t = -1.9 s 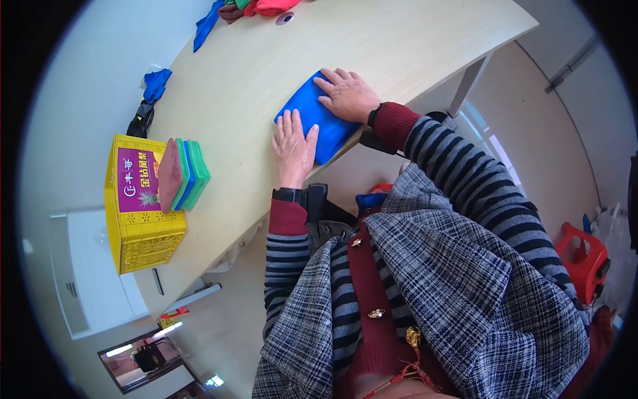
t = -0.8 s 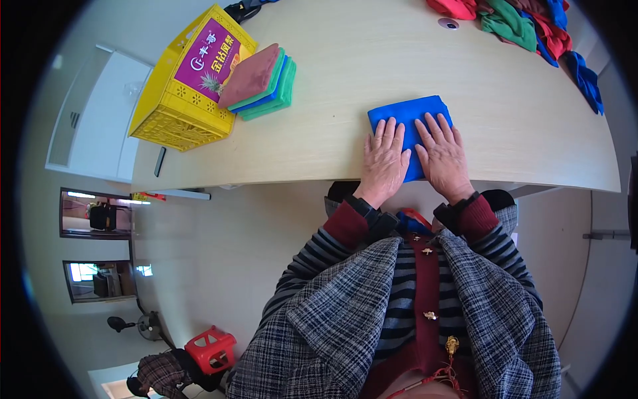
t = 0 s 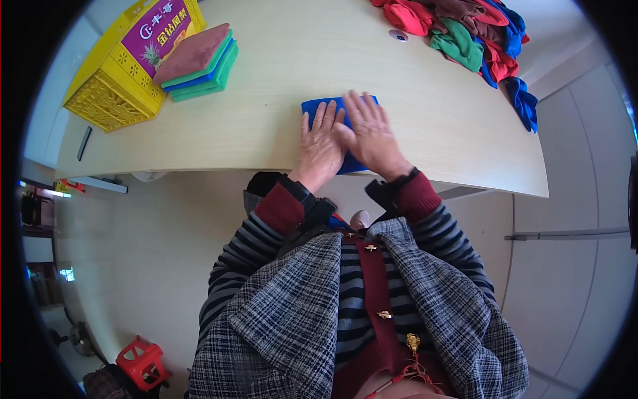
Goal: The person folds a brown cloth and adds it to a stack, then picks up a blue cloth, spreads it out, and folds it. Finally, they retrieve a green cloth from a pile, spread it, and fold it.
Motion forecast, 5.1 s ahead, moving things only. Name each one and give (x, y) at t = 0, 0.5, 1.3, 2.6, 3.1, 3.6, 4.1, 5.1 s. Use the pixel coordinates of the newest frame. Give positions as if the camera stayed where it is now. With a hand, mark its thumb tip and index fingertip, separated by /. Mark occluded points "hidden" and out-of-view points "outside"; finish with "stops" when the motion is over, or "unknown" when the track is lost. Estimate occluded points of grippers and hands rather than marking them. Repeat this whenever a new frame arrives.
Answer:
left hand: (344, 136)/(338, 110) (343, 140)/(335, 114) (338, 139)/(332, 114) (339, 163)/(345, 145) (328, 163)/(332, 154) (332, 167)/(337, 157) (330, 177)/(336, 158) (324, 182)/(335, 158)
right hand: (346, 125)/(355, 95) (351, 123)/(361, 102) (352, 151)/(358, 125) (367, 167)/(365, 148) (358, 168)/(354, 153) (368, 169)/(366, 163) (317, 144)/(321, 119) (327, 135)/(331, 111)

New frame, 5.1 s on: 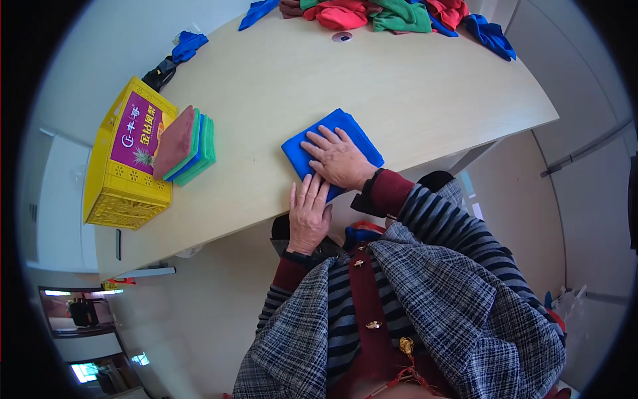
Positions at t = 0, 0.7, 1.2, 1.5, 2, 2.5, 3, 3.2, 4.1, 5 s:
left hand: (328, 205)/(326, 181) (337, 165)/(317, 135) (338, 171)/(311, 144) (338, 197)/(314, 164) (341, 174)/(329, 155) (341, 146)/(319, 126) (327, 145)/(305, 129) (317, 151)/(293, 135) (341, 161)/(319, 138) (342, 167)/(323, 144)
right hand: (312, 163)/(306, 140) (333, 148)/(332, 125) (347, 140)/(344, 118) (337, 135)/(327, 117) (325, 147)/(315, 125) (333, 144)/(331, 120) (341, 134)/(344, 111) (351, 131)/(354, 108) (349, 137)/(351, 114) (321, 149)/(317, 130)

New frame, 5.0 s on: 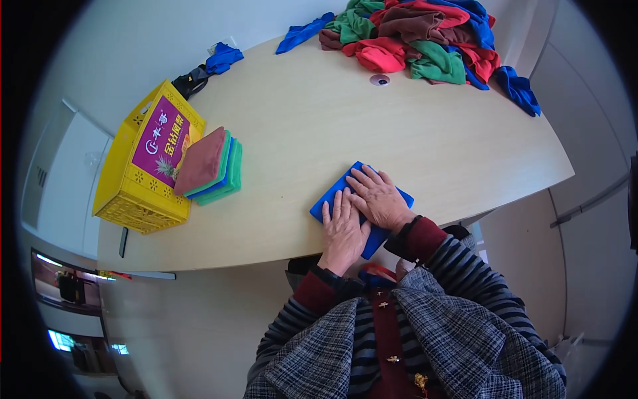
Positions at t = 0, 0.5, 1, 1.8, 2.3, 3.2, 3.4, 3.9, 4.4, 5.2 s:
blue cloth: (361, 208) (360, 206) (359, 203) (359, 203) (359, 203) (326, 255) (284, 233) (188, 148) (196, 158) (194, 157)
left hand: (370, 218)/(355, 193) (362, 216)/(357, 187) (364, 214)/(351, 188) (338, 203)/(321, 182) (349, 209)/(333, 187) (306, 259)/(314, 248) (256, 235)/(261, 224) (170, 153)/(176, 152) (178, 183)/(185, 186) (328, 226)/(328, 227)
right hand: (353, 198)/(350, 177) (370, 190)/(376, 168) (355, 200)/(356, 176) (395, 195)/(399, 171) (358, 199)/(362, 173) (338, 241)/(332, 213) (374, 214)/(372, 191) (383, 209)/(384, 187) (381, 210)/(384, 187) (478, 88)/(478, 85)

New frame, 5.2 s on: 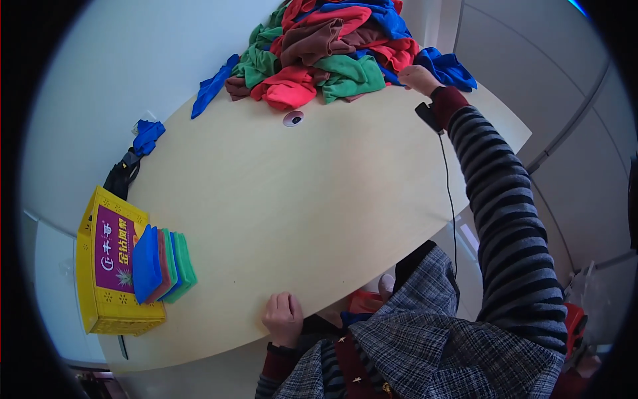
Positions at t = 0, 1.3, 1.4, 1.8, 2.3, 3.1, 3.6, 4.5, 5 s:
green cloth: (350, 77) (345, 80) (344, 78) (408, 66) (566, 117) outside outside (310, 281) (257, 269)
left hand: (289, 296)/(289, 298) (290, 300)/(287, 299) (291, 299)/(287, 300) (291, 294)/(289, 298) (294, 291)/(291, 295) (303, 352)/(258, 328) (210, 396)/(205, 389) (169, 313)/(163, 312) (155, 330)/(152, 328)
right hand: (399, 86)/(399, 83) (371, 85)/(373, 85) (368, 82)/(369, 83) (464, 33)/(460, 34) (558, 53)/(556, 51) (268, 342)/(258, 339) (337, 373)/(323, 352) (446, 58)/(440, 52) (488, 86)/(477, 76)

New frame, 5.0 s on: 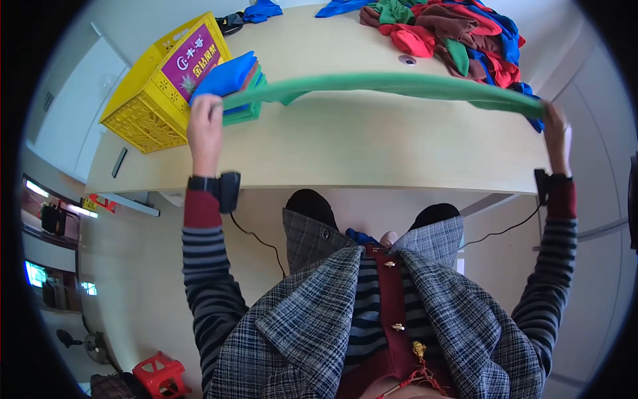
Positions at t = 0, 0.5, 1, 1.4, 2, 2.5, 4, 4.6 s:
green cloth: (379, 86) (360, 141) (384, 150) (378, 147) (378, 149) (371, 135) (368, 134) (380, 122)
left hand: (219, 106)/(217, 104) (247, 185)/(247, 180) (250, 186)/(250, 183) (256, 187)/(258, 188) (353, 131)/(348, 131) (362, 144)/(361, 140) (369, 160)/(363, 155) (321, 190)/(316, 182)
right hand: (547, 110)/(543, 100) (491, 184)/(490, 179) (493, 189)/(490, 185) (493, 194)/(490, 193) (401, 139)/(395, 125) (373, 148)/(368, 137) (370, 133)/(369, 128) (444, 55)/(440, 55)

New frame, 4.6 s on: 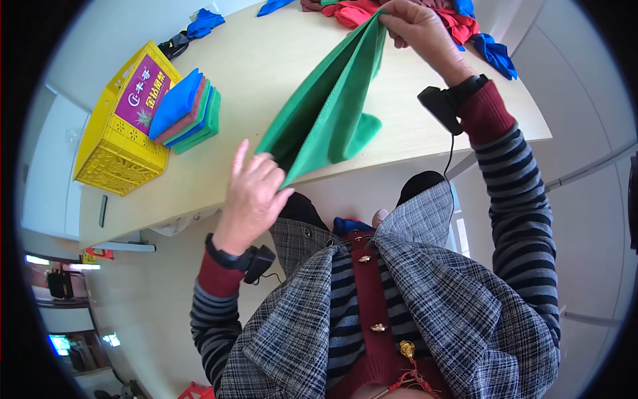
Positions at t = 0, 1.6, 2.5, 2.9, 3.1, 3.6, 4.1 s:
green cloth: (326, 105) (379, 62) (338, 108) (330, 107) (329, 107) (328, 109) (326, 76)
left hand: (285, 190)/(278, 183) (254, 15)/(254, 8) (300, 167)/(298, 159) (284, 152)/(282, 151) (277, 150)/(277, 150) (272, 151)/(273, 152) (216, 99)/(216, 95)
right hand: (380, 18)/(375, 19) (471, 13)/(469, 11) (331, 161)/(330, 155) (395, 126)/(391, 121) (402, 123)/(397, 116) (401, 124)/(397, 118) (425, 47)/(417, 40)

